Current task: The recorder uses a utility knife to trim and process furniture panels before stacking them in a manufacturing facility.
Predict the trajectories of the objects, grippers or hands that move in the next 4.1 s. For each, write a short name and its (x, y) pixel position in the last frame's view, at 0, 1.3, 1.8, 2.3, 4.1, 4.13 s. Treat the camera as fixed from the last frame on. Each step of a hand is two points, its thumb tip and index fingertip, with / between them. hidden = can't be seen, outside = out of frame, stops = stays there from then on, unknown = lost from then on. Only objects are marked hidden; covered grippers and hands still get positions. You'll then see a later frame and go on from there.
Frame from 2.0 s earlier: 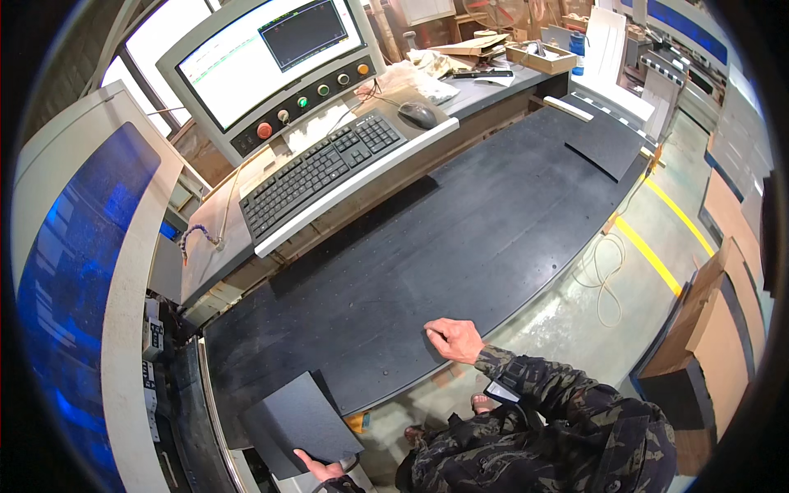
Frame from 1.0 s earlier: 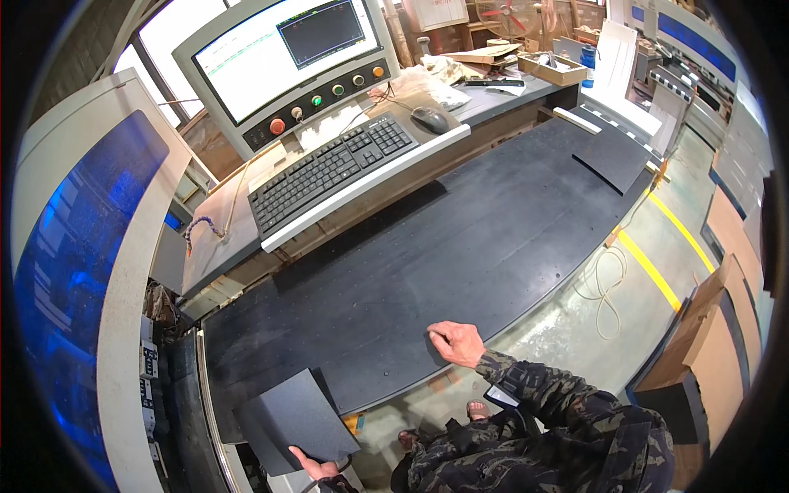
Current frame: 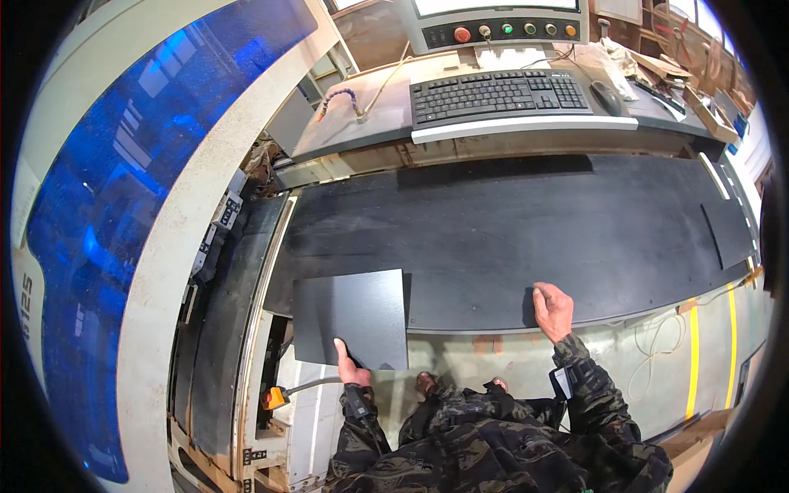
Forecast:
black rectangular panel: (350, 319) (353, 331) (326, 331) (302, 309) (315, 202) (313, 201)
black panel with two drilled holes: hidden hidden (272, 211) (319, 194) (429, 236) (428, 236)
left hand: (334, 340)/(348, 332) (340, 361)/(343, 354) (311, 371)/(311, 357) (275, 345)/(282, 334) (328, 222)/(315, 231) (338, 223)/(315, 230)
right hand: (539, 290)/(537, 286) (538, 291)/(536, 288) (479, 233)/(483, 216) (344, 231)/(347, 207) (505, 299)/(511, 280) (505, 299)/(510, 280)

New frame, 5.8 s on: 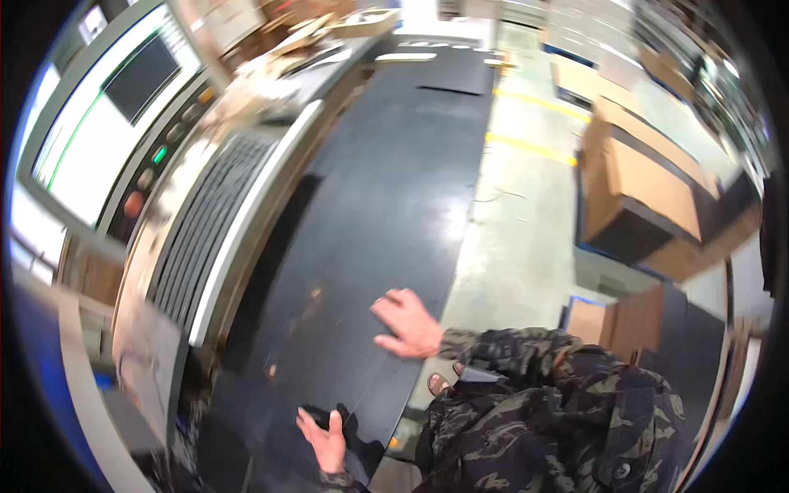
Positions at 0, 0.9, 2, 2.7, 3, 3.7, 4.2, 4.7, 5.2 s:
black panel with two drilled holes: (327, 357) (454, 83) (481, 57) (471, 50) (471, 50) (471, 50) (471, 50) (471, 50) hidden
yellow air blow gun: (507, 62) (507, 62) (537, 45) (475, 44) (466, 44) (459, 60) (506, 44) (510, 68) hidden
left hand: (332, 416)/(299, 413) (442, 117)/(437, 114) (500, 78)/(487, 70) (488, 85)/(484, 75) (490, 86)/(484, 75) (494, 94)/(484, 89) (489, 82)/(482, 77) (539, 106)/(533, 109) (540, 78)/(536, 83)
right hand: (382, 341)/(379, 307) (520, 98)/(515, 104) (525, 50)/(527, 46) (482, 53)/(481, 49) (474, 52)/(473, 49) (467, 65)/(464, 66) (515, 49)/(507, 50) (518, 70)/(506, 65) (568, 63)/(567, 66)

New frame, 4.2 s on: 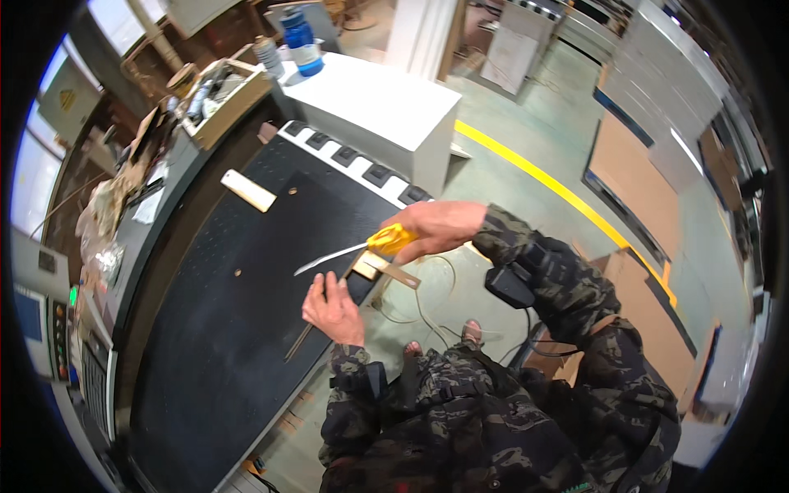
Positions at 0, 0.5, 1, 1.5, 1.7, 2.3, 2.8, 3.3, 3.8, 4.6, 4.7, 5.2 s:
yellow air blow gun: (385, 240) (394, 272) hidden hidden hidden hidden hidden hidden hidden hidden hidden hidden
left hand: (342, 286)/(330, 275) (434, 331)/(427, 325) (517, 219)/(508, 221) (533, 117)/(525, 117) (560, 89)/(553, 90) (606, 56)/(602, 57) (608, 22)/(606, 23) outside outside outside outside outside
right hand: (400, 261)/(391, 245) (432, 254)/(417, 229) (595, 180)/(592, 181) (617, 158)/(614, 162) (627, 171)/(624, 173) (620, 67)/(618, 69) (608, 42)/(606, 43) (589, 22)/(587, 23) (587, 6)/(585, 8) (586, 8)/(585, 10) (585, 7)/(584, 9) outside

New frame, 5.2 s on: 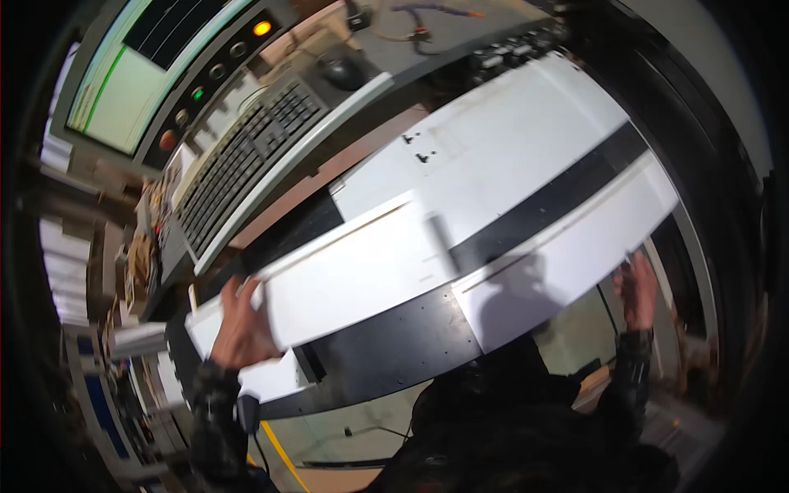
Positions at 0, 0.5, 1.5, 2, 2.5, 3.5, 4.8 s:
long white grooved panel: (339, 271) (278, 343) (270, 342) stops
long white grooved panel: (573, 253) (570, 245) (604, 122) (541, 94) (519, 95) (516, 87) hidden
left hand: (282, 356)/(256, 281) (256, 395)/(232, 340) (542, 183)/(539, 167) (549, 164)/(534, 141) (540, 170)/(532, 150) (544, 151)/(522, 137) (247, 387)/(248, 404)
right hand: (640, 252)/(629, 254) (614, 242)/(620, 252) (658, 132)/(653, 135) (554, 88)/(556, 96) (523, 95)/(529, 109) (543, 82)/(553, 92) (317, 327)/(326, 311)

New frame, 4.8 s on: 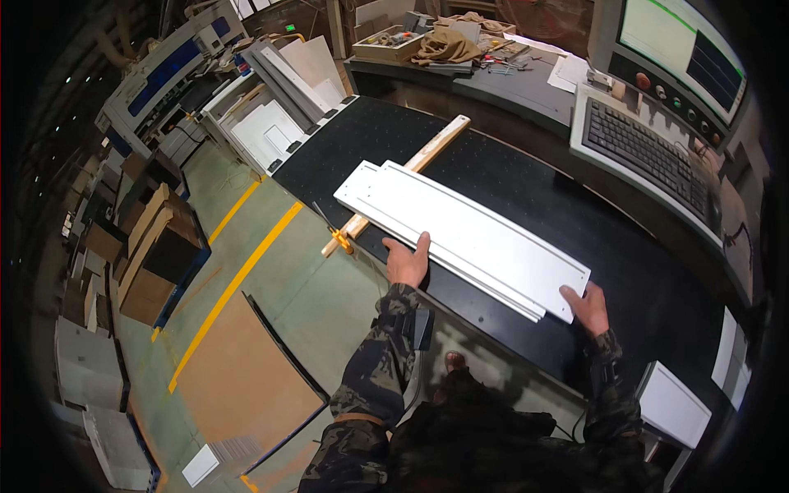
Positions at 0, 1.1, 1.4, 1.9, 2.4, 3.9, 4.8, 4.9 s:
long white grooved panel: (475, 234) (437, 225) stops
yellow air blow gun: (340, 239) (343, 237) (348, 256) (344, 223) (419, 236) (331, 213) (243, 211) (243, 211)
left hand: (426, 237)/(381, 241) (356, 228)/(367, 234) (343, 197)/(367, 206) (414, 256)/(416, 228) (414, 256)/(420, 235) (369, 263)/(375, 240) (237, 315)/(241, 320) (235, 310)/(240, 315)
right hand: (565, 289)/(570, 287) (403, 296)/(412, 264) (357, 287)/(362, 239) (346, 246)/(354, 218) (416, 258)/(444, 235) (343, 238)/(350, 214) (247, 214)/(248, 207) (242, 213)/(244, 207)

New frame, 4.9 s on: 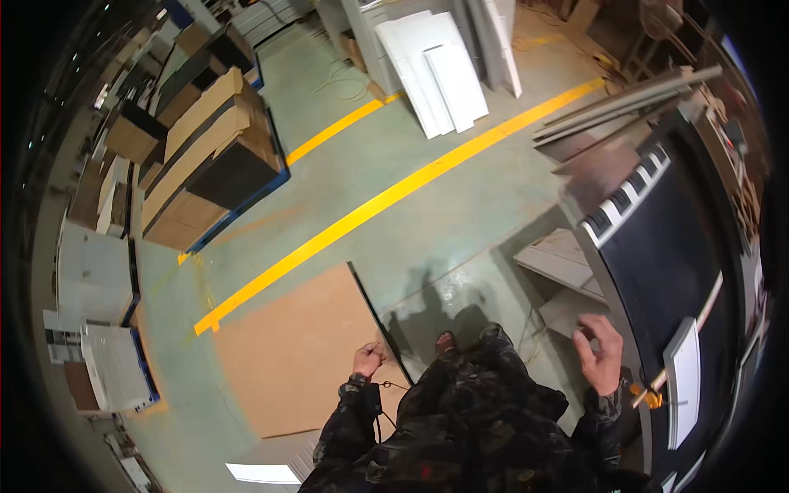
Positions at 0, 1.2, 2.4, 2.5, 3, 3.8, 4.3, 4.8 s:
thin pinkish-brown strip: hidden hidden (330, 34) (330, 34) (330, 34) (332, 31) (347, 35) (305, 28)
left hand: (379, 344)/(384, 348) (271, 218)/(275, 222) (257, 57)/(261, 60) (255, 53)/(259, 56) (255, 47)/(257, 51) (255, 46)/(255, 48) (257, 43)/(256, 46) (267, 36)/(265, 39)
right hand: (581, 333)/(585, 320) (356, 103)/(350, 99) (271, 32)/(270, 33) (281, 35)/(280, 35) (296, 39)/(299, 40) (320, 38)/(321, 35) (337, 36)/(339, 35) (300, 23)/(299, 25)

